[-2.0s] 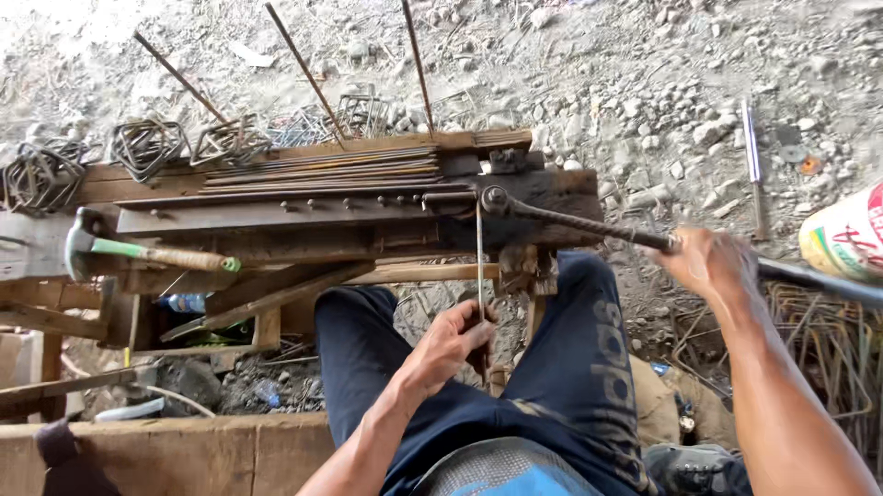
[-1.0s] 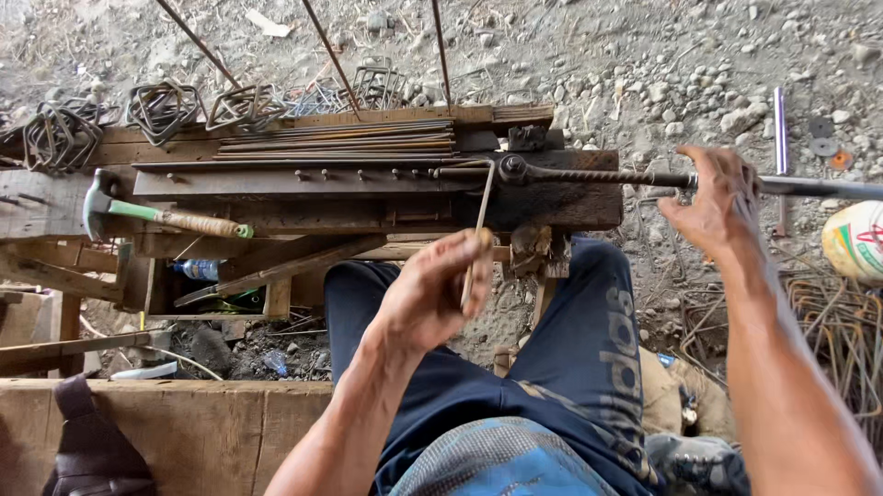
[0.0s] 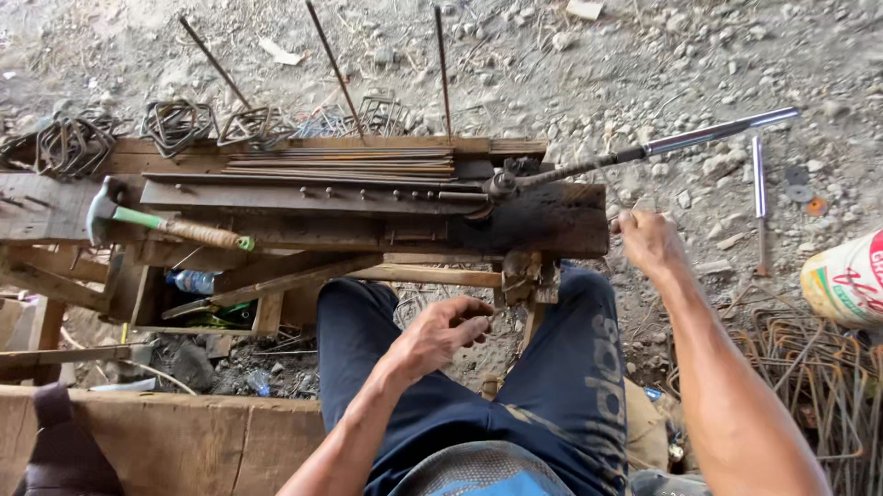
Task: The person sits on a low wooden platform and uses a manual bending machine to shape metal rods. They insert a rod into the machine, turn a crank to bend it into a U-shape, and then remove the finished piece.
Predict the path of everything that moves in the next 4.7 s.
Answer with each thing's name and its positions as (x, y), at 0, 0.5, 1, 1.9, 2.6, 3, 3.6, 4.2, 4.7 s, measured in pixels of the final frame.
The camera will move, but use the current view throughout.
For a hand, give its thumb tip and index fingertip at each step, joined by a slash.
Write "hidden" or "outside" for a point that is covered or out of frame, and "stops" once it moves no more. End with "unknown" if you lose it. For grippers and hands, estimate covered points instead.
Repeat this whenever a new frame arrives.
metal bending lever: (646, 149) (646, 149) (646, 149) (646, 149) (612, 111) (617, 113) (665, 196) (662, 279) (650, 283)
bent steel rod: (617, 227) (625, 155) (496, 186) (488, 190) (497, 195) (496, 198) (498, 213) (487, 223) (487, 226)
left hand: (487, 323)/(494, 315) (459, 293)/(467, 284) (437, 221)/(430, 197) (433, 223)/(434, 199) (439, 244)/(431, 203) (443, 247)/(430, 206) (448, 245)/(428, 206) (492, 260)/(502, 250) (483, 276)/(493, 274)
right hand: (623, 218)/(621, 240) (630, 205)/(627, 215) (577, 208)/(570, 212) (541, 187)/(544, 194) (601, 155)/(588, 142) (622, 147)/(614, 151) (645, 213)/(655, 223) (631, 272)/(651, 279) (636, 288)/(650, 293)

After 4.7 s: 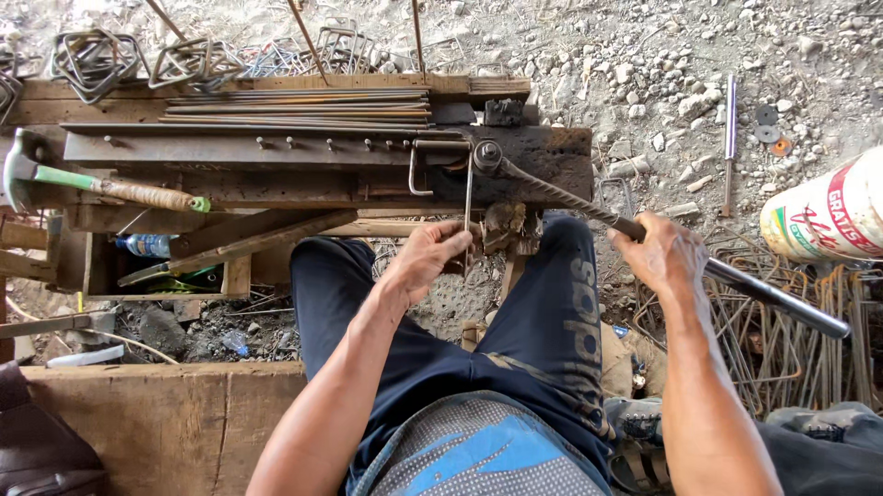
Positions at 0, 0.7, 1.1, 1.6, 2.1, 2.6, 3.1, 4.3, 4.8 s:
metal bending lever: (660, 241) (652, 259) (656, 244) (657, 213) (658, 219) (661, 219) (662, 217) (633, 78) (633, 78)
bent steel rod: (469, 176) (464, 176) (465, 175) (468, 172) (469, 176) (464, 154) (426, 187) (459, 154) (457, 137)
left hand: (465, 230)/(476, 227) (464, 226)/(479, 233) (469, 229)/(476, 236) (479, 232)/(474, 251) (479, 229)/(479, 248) (473, 187)/(472, 201) (444, 234)/(452, 241) (443, 238)/(445, 216) (456, 200)/(465, 175)
right hand: (618, 237)/(632, 242) (599, 241)/(628, 264) (605, 232)/(631, 252) (608, 204)/(640, 221) (607, 210)/(637, 228) (614, 210)/(638, 230) (617, 208)/(636, 227) (540, 215)/(534, 228) (545, 144)/(541, 153)

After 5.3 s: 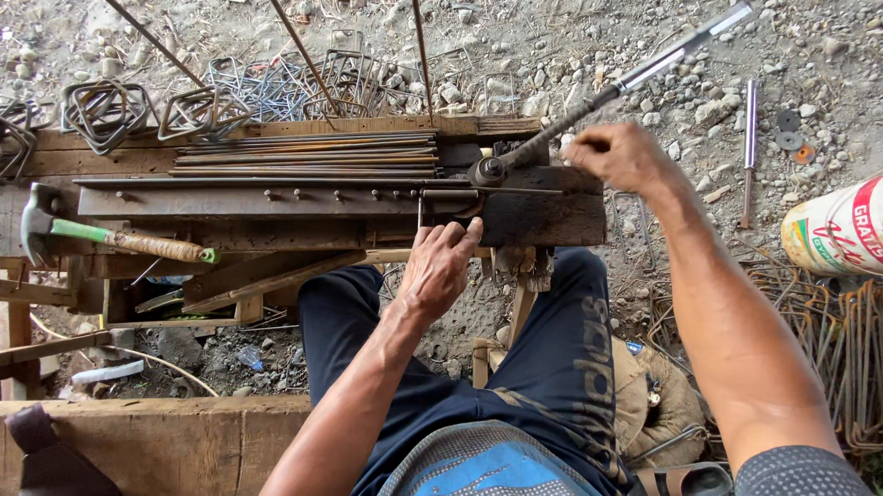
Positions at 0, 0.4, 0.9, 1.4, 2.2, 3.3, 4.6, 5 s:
metal bending lever: (617, 90) (619, 89) (637, 104) (675, 154) (671, 309) (678, 272) (681, 267) (682, 243)
bent steel rod: (466, 192) (466, 188) (469, 185) (467, 197) (456, 212) (450, 222) (442, 199) (448, 204)
left hand: (466, 250)/(481, 225) (459, 251)/(477, 222) (480, 249)/(468, 249) (469, 248)/(469, 254) (476, 245)/(464, 250) (430, 270)/(417, 239) (462, 228)/(462, 215) (478, 239)/(470, 212)
right hand: (571, 161)/(568, 157) (612, 125)/(587, 96) (617, 119)/(644, 121) (645, 161)/(680, 171) (650, 308)/(666, 315) (655, 280)/(678, 276) (662, 261)/(675, 262) (657, 240)/(678, 249)

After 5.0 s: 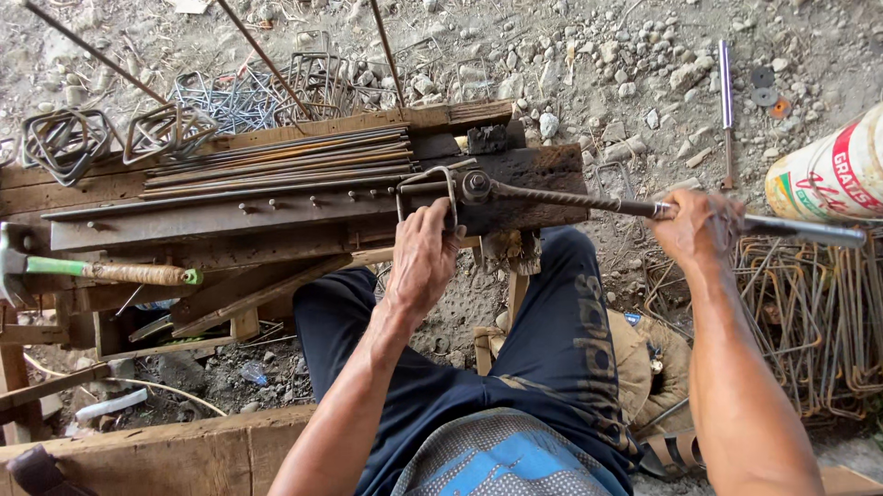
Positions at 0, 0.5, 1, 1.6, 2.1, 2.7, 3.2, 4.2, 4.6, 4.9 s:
metal bending lever: (665, 211) (634, 126) (596, 78) (607, 88) (636, 124) (666, 258) (664, 276) (668, 242) (671, 240) (667, 251)
bent steel rod: (428, 197) (426, 204) (433, 210) (429, 210) (430, 205) (431, 209) (435, 210) (443, 196) (453, 180) (436, 172)
left hand: (461, 229)/(450, 203) (458, 242)/(453, 202) (457, 246)/(461, 206) (455, 243)/(459, 205) (463, 235)/(460, 196) (466, 237)/(463, 203) (472, 227)/(467, 201) (469, 193)/(467, 195) (466, 173)/(469, 186) (434, 149)/(440, 152)
right hand: (641, 211)/(661, 218) (626, 131)/(642, 135) (582, 83)/(601, 86) (600, 106)/(618, 95) (624, 130)/(645, 134) (641, 266)/(670, 283) (648, 275)/(666, 288) (654, 239)/(672, 259) (665, 244)/(683, 262) (665, 244)/(680, 260)

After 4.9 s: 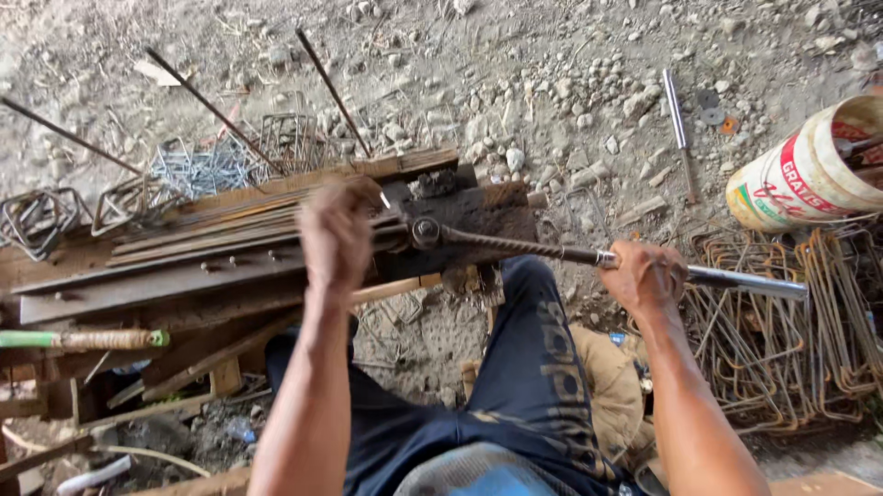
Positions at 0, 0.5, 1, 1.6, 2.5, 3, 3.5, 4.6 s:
metal bending lever: (610, 260) (610, 244) (609, 242) (610, 234) (608, 229) (608, 247) (606, 269) (636, 262)
bent steel rod: (375, 207) (364, 201) (363, 212) (367, 218) (374, 230) (381, 245) (379, 251) (119, 198)
left hand: (371, 186)/(377, 188) (310, 188)/(312, 190) (334, 213)/(337, 205) (343, 234)/(348, 227) (351, 247)/(359, 245) (358, 276)/(366, 276) (366, 279)/(366, 276) (87, 208)/(41, 210)
right hand: (608, 254)/(622, 268) (610, 243)/(618, 257) (602, 241)/(614, 254) (612, 234)/(616, 249) (603, 226)/(614, 240) (601, 252)/(617, 266) (597, 270)/(617, 286) (624, 260)/(645, 277)

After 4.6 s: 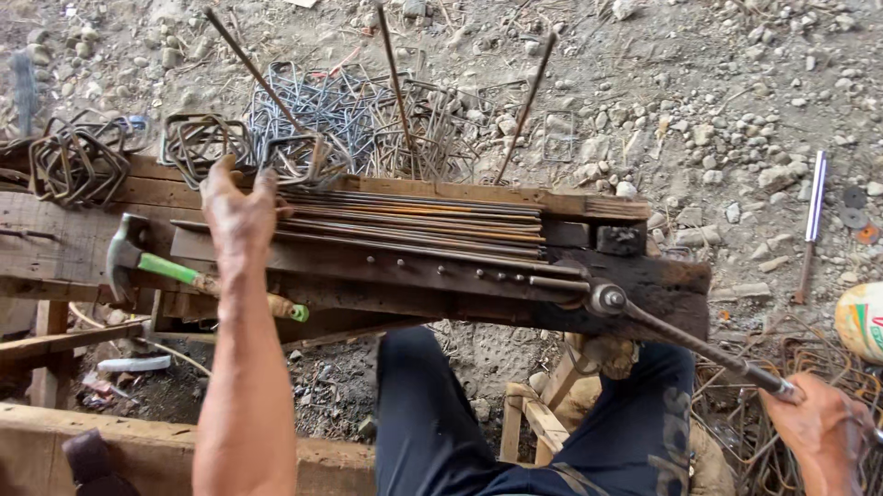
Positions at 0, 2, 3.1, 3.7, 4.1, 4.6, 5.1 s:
metal bending lever: (786, 390) (790, 437) (769, 406) (767, 395) (767, 396) (769, 380) (772, 386)
left hand: (269, 166)/(223, 152) (405, 410)/(406, 400) (416, 201)/(423, 199) (420, 199)/(420, 186) (425, 200)/(426, 189) (426, 192)/(443, 188) (427, 228)/(418, 219)
right hand: (772, 383)/(791, 409) (767, 431)/(786, 455) (745, 403)/(763, 419) (747, 395)/(765, 409) (744, 393)/(765, 414) (753, 373)/(767, 398) (754, 376)/(769, 398)

